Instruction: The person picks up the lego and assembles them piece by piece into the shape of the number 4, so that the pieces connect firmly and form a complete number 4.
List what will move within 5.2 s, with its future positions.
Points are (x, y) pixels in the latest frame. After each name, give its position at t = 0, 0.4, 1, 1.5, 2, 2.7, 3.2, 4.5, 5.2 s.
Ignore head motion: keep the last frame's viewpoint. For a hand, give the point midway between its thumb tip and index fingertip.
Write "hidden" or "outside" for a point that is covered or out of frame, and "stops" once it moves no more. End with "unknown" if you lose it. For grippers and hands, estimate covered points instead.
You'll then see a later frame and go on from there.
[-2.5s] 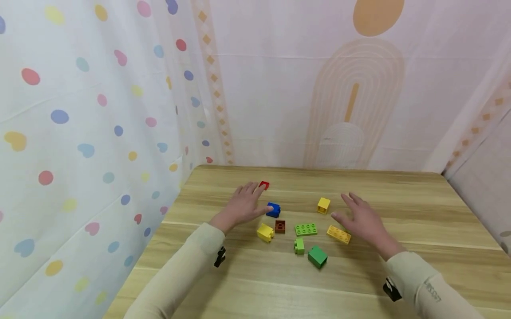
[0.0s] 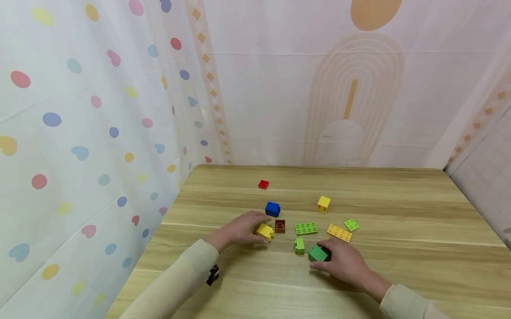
yellow square brick: (266, 232) (266, 232) (266, 229) (270, 220) (278, 215) (299, 215) (309, 221) (317, 235) (317, 236)
dark green square brick: (318, 254) (318, 253) (320, 248) (320, 243) (319, 244) (319, 245) (318, 244) (316, 249) (316, 250)
left hand: (259, 229) (259, 233) (259, 230) (262, 220) (269, 213) (287, 214) (298, 221) (305, 234) (304, 236)
right hand: (300, 253) (300, 255) (303, 247) (305, 242) (306, 245) stops

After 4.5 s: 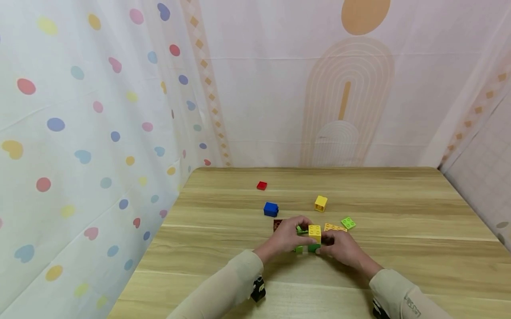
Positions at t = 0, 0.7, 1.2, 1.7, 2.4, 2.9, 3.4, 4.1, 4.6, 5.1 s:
long lime green plate: (303, 231) (303, 231) (303, 231) (303, 231) (303, 231) (303, 231) (303, 231) (302, 228) (302, 227) (299, 217)
left hand: (303, 233) (302, 234) (303, 236) (302, 238) (302, 239) (294, 233) (284, 222) (292, 227) (291, 228) (289, 218)
right hand: (302, 243) (302, 244) (302, 244) (302, 244) (301, 242) (298, 235) stops

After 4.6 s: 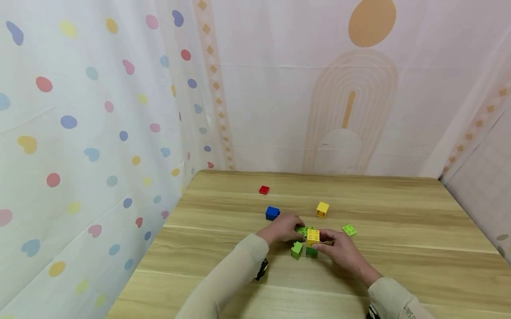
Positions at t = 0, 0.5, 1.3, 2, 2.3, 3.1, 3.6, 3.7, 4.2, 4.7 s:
long lime green plate: (304, 231) (302, 221) (303, 223) (307, 231) stops
left hand: (292, 233) (291, 222) (292, 224) (296, 231) stops

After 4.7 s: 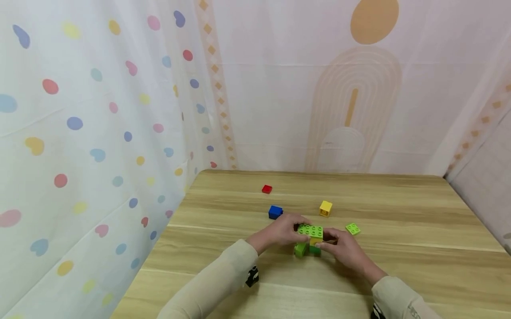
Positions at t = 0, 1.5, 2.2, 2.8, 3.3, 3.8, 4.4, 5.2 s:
left hand: (299, 231) (303, 231) (303, 230) (297, 224) (298, 209) (310, 217) (318, 226) (320, 227)

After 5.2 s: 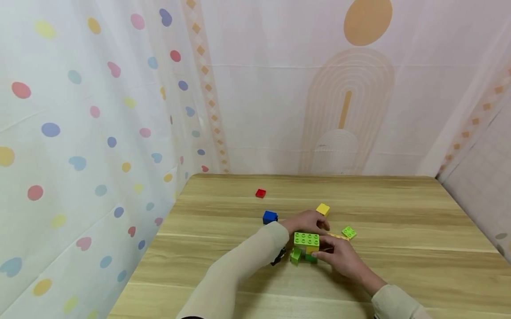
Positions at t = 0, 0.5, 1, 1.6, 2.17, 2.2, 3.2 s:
dark green square brick: (311, 259) (311, 259) (311, 258) (312, 254) (312, 251) stops
long yellow plate: (335, 236) (323, 230) (313, 220) (294, 212) (295, 226) (295, 226) (291, 229)
left hand: (316, 232) (306, 227) (299, 220) (282, 213) (283, 226) (283, 227) (278, 229)
right hand: (299, 246) (299, 246) (299, 246) (300, 242) (300, 239) (300, 239) (301, 234)

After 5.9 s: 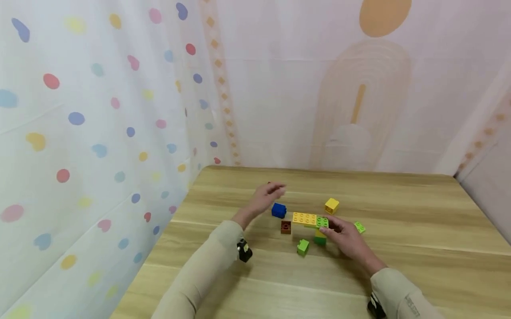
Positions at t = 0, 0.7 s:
left hand: (275, 190) (255, 186)

